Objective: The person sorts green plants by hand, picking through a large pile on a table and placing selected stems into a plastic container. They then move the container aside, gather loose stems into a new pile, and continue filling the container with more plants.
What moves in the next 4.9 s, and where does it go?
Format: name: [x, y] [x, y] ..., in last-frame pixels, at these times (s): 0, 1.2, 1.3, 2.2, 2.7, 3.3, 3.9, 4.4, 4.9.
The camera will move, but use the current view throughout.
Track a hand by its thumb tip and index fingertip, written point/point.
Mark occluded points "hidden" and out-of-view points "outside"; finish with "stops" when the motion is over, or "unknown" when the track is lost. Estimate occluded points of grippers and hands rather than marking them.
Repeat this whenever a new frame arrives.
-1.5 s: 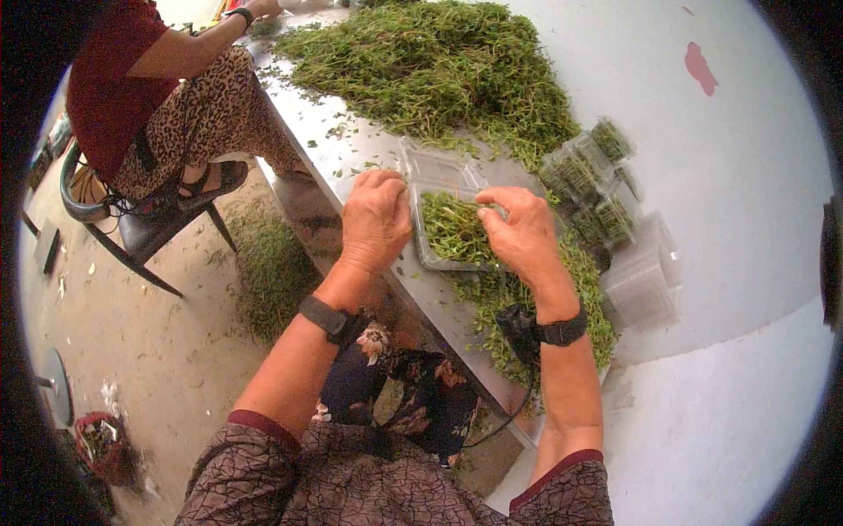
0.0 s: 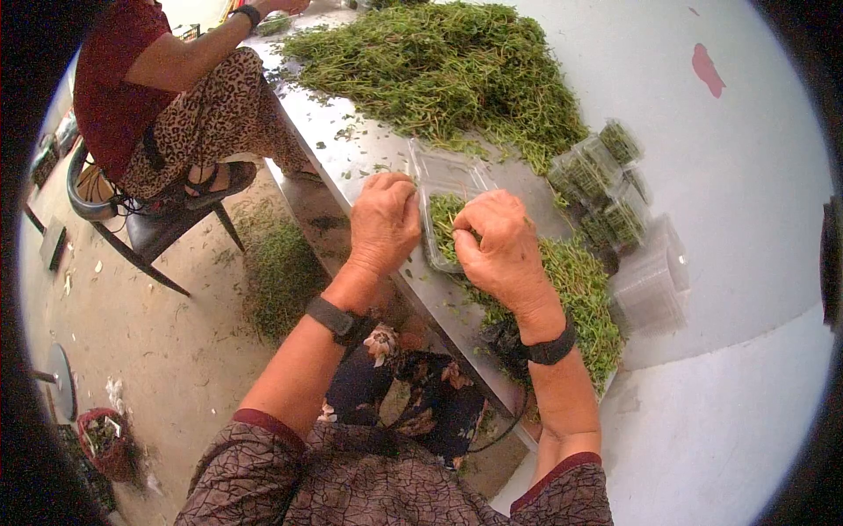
right hand: [465, 230]/[466, 230] [501, 245]/[492, 226] [527, 241]/[521, 222] [560, 289]/[558, 282] [566, 278]/[566, 280] [583, 260]/[580, 252] [534, 241]/[532, 235] [491, 299]/[507, 274] [514, 273]/[516, 265]

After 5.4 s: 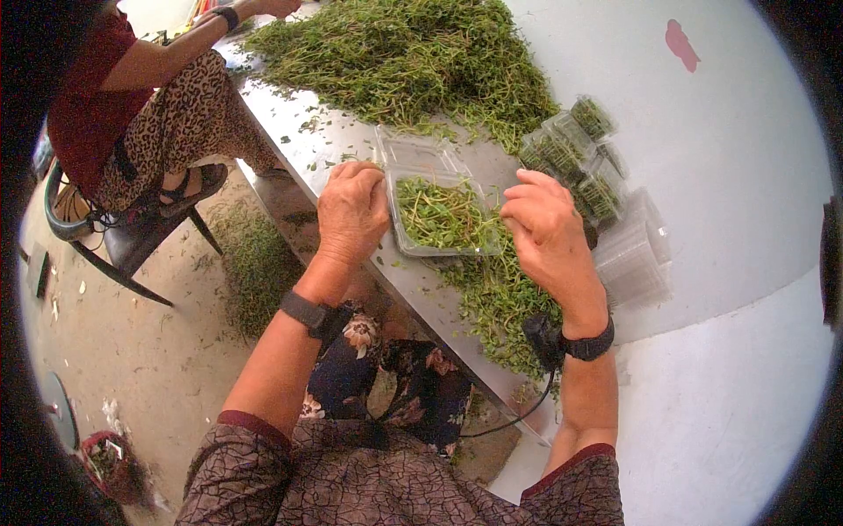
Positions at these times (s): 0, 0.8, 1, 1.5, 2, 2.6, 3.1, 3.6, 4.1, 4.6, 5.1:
right hand: [513, 221]/[510, 215] [486, 250]/[488, 240] [475, 257]/[481, 247] [494, 243]/[500, 227] [476, 234]/[485, 219] [515, 214]/[512, 197] [499, 254]/[500, 234] [487, 258]/[491, 236] [492, 252]/[495, 231] [495, 244]/[499, 229] [502, 226]/[506, 212]

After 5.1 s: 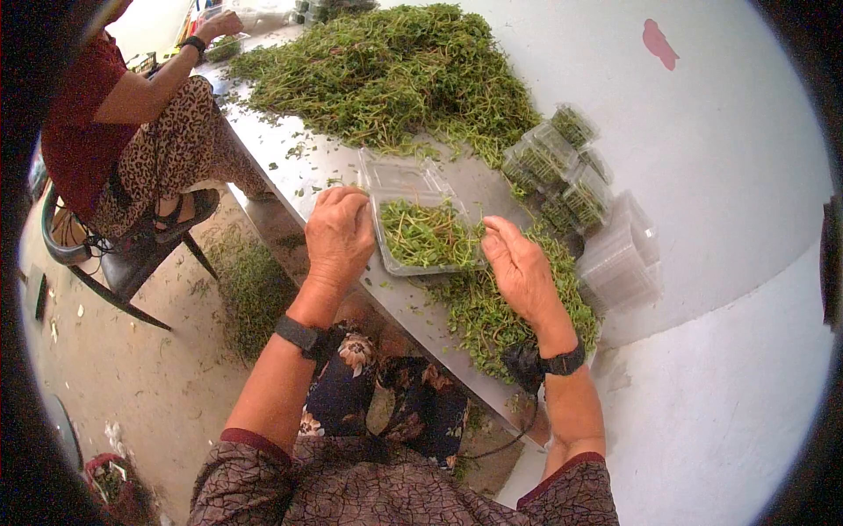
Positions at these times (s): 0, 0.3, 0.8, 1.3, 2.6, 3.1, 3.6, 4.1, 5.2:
small green plant sprig: hidden hidden hidden hidden hidden hidden hidden [549, 268] [582, 236]
right hand: [485, 241]/[488, 227] [487, 227]/[478, 221] [475, 247]/[479, 231] [474, 249]/[488, 251] [567, 246]/[568, 253] [533, 271]/[538, 272] [548, 271]/[547, 273] [539, 268]/[546, 262] [583, 235]/[578, 233]

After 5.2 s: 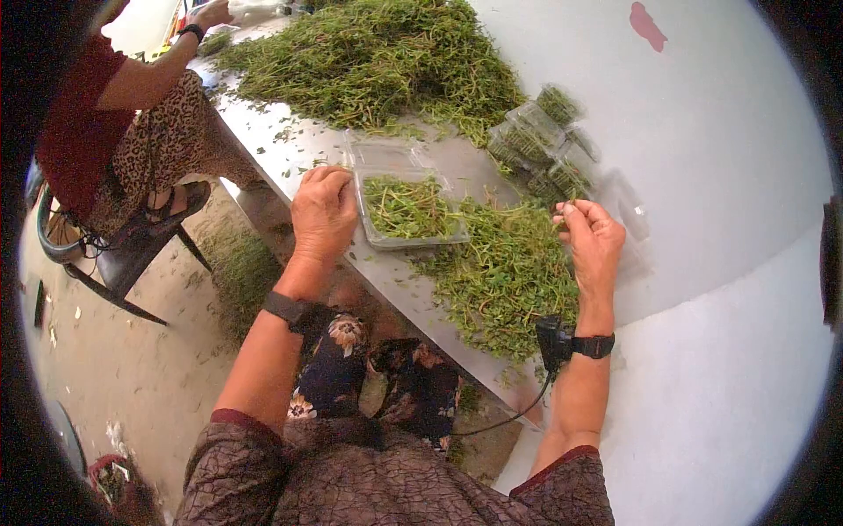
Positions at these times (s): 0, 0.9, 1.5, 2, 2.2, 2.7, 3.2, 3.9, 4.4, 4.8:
clear plastic clamshell container of greens: [406, 196] [406, 196] [406, 196] [406, 196] [406, 196] [406, 196] [408, 200] [402, 203] [405, 216] [405, 216]
small green plant sprig: [566, 208] [494, 175] hidden hidden hidden hidden hidden hidden hidden hidden
left hand: [346, 185]/[348, 181] [347, 185]/[347, 183] [347, 185]/[348, 184] [347, 182]/[348, 180] [344, 176]/[345, 175] [402, 236]/[417, 194] [402, 252]/[411, 216] [377, 262]/[387, 244] [420, 291]/[423, 219] [414, 290]/[410, 241]
right hand: [567, 207]/[563, 206] [501, 164]/[488, 170] [443, 177]/[442, 180] [494, 252]/[496, 248] [489, 309]/[494, 305] [485, 343]/[485, 338] [481, 350]/[485, 345] stops

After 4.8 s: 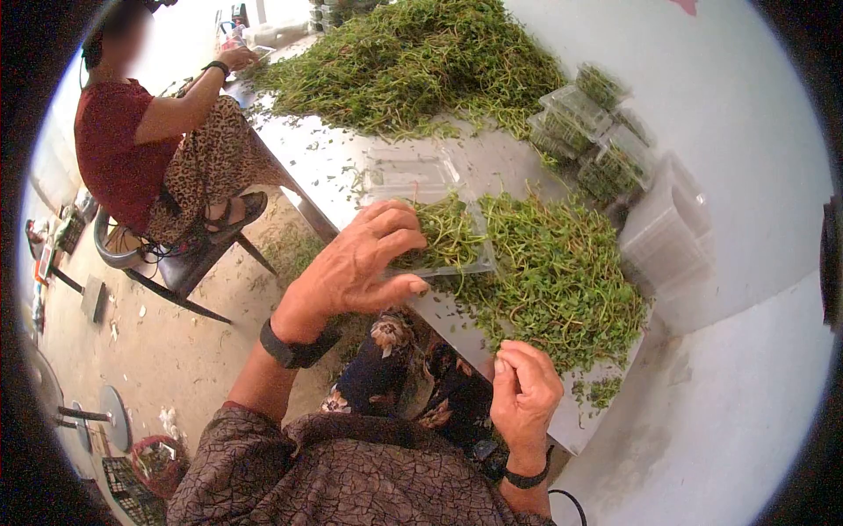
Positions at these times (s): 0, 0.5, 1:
left hand: [424, 294]/[423, 242] [443, 338]/[471, 285] [440, 322]/[453, 287]

